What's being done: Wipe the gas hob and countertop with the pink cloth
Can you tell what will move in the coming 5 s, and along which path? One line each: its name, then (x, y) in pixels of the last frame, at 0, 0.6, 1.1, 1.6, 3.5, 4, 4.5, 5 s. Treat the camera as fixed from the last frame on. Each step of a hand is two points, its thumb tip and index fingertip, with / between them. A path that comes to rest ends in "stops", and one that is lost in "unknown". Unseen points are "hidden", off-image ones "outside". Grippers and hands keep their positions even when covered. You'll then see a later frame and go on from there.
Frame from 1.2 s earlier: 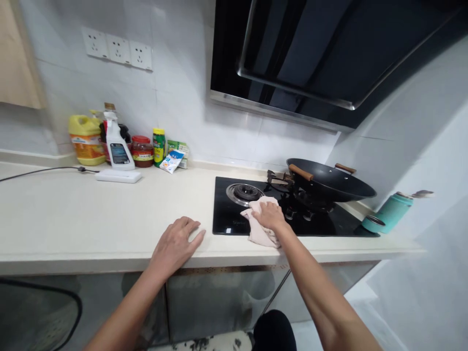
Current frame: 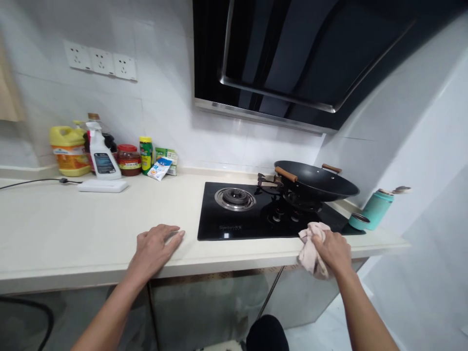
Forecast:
pink cloth: (313, 250) (213, 263) (193, 265) (217, 251) (201, 239) (226, 241) (252, 246) (158, 259)
left hand: (183, 233)/(181, 232) (184, 237)/(182, 235) (175, 230)/(179, 233) (225, 263)/(216, 232) (195, 195)/(194, 191) (233, 248)/(229, 226) (274, 273)/(268, 235) (146, 283)/(153, 248)
right hand: (314, 236)/(320, 235) (210, 253)/(212, 246) (198, 264)/(191, 251) (224, 238)/(218, 228) (248, 230)/(249, 232) (262, 225)/(263, 228) (280, 225)/(278, 226) (275, 228)/(275, 227)

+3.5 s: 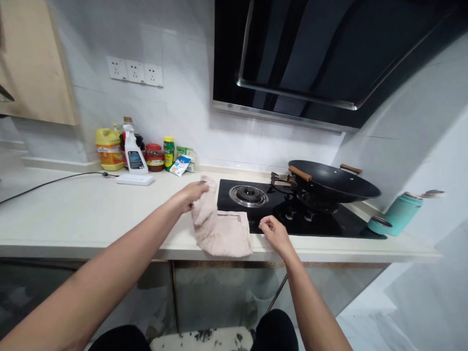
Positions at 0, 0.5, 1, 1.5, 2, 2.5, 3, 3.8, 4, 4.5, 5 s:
pink cloth: (218, 228) (239, 233) (264, 239) (180, 243) (98, 239) (172, 247) (250, 256) (163, 250) (113, 248) (106, 247) (202, 249)
left hand: (213, 189)/(212, 185) (246, 238)/(243, 219) (284, 265)/(279, 230) (171, 262)/(177, 233) (81, 255)/(79, 239) (160, 259)/(165, 242) (254, 288)/(253, 247) (146, 265)/(151, 245) (93, 261)/(98, 243) (92, 258)/(100, 243) (196, 259)/(204, 242)
right hand: (261, 224)/(261, 226) (274, 221)/(274, 224) (291, 222)/(290, 222) (287, 224)/(286, 224) (285, 224)/(284, 224) (282, 224)/(281, 225) (282, 226)/(280, 226) (280, 227)/(279, 227) (280, 228)/(279, 227) (278, 226)/(276, 226) (279, 224)/(277, 224)

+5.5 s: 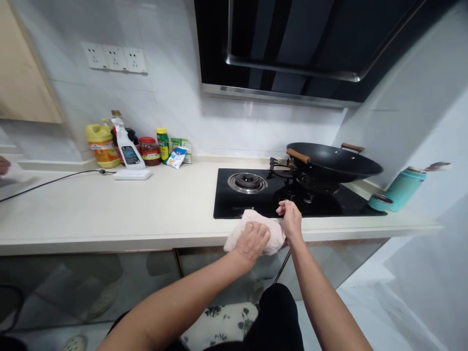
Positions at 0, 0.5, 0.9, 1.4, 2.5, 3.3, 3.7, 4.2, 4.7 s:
pink cloth: (257, 232) (264, 230) (257, 232) (200, 233) (351, 229) (251, 212) (252, 205) (274, 187) (274, 187)
left hand: (264, 234)/(265, 231) (270, 238)/(272, 227) (235, 244)/(245, 228) (185, 209)/(184, 207) (176, 212)/(174, 212) stops
right hand: (287, 200)/(279, 204) (264, 240)/(265, 224) (248, 247)/(245, 222) (191, 240)/(182, 231) (356, 232)/(347, 218) (245, 217)/(243, 206) (252, 198)/(251, 197) (271, 185)/(273, 181) (266, 187)/(271, 185)

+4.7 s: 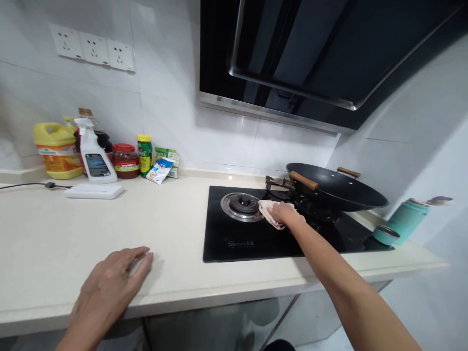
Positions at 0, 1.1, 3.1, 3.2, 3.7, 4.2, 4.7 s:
pink cloth: (275, 214) (326, 253) (276, 209) (271, 212) (253, 238) (228, 227) (225, 261)
right hand: (267, 213)/(271, 210) (323, 252)/(320, 247) (271, 215)/(270, 210) (270, 218)/(267, 212) (238, 228)/(240, 224) (208, 219)/(213, 218) (201, 267)/(202, 254)

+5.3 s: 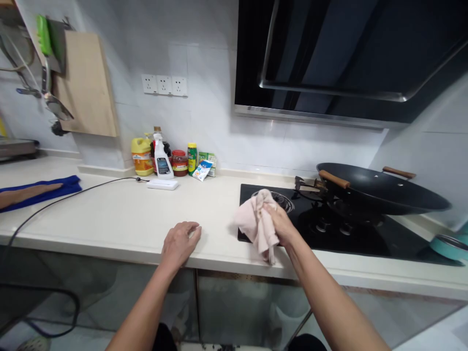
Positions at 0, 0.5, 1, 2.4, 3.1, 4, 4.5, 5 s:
pink cloth: (259, 224) (262, 234) (239, 236) (326, 253) (338, 246) (283, 250) (282, 246) (282, 242)
right hand: (262, 208)/(258, 207) (261, 216)/(263, 208) (225, 237)/(225, 226) (329, 244)/(322, 238) (334, 227)/(333, 229) (278, 228)/(280, 229) (277, 225)/(280, 225) (278, 222)/(280, 222)

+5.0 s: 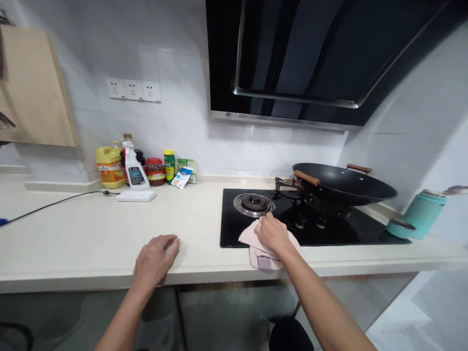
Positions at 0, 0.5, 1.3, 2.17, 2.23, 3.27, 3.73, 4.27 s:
pink cloth: (265, 245) (265, 243) (267, 241) (269, 234) (271, 230) (285, 206) (261, 193) (219, 197)
right hand: (259, 225)/(262, 225) (260, 225)/(262, 223) (262, 223)/(264, 222) (265, 218)/(268, 217) (268, 215)/(269, 215) (277, 195)/(289, 199) (258, 191)/(263, 192) (217, 198)/(222, 193)

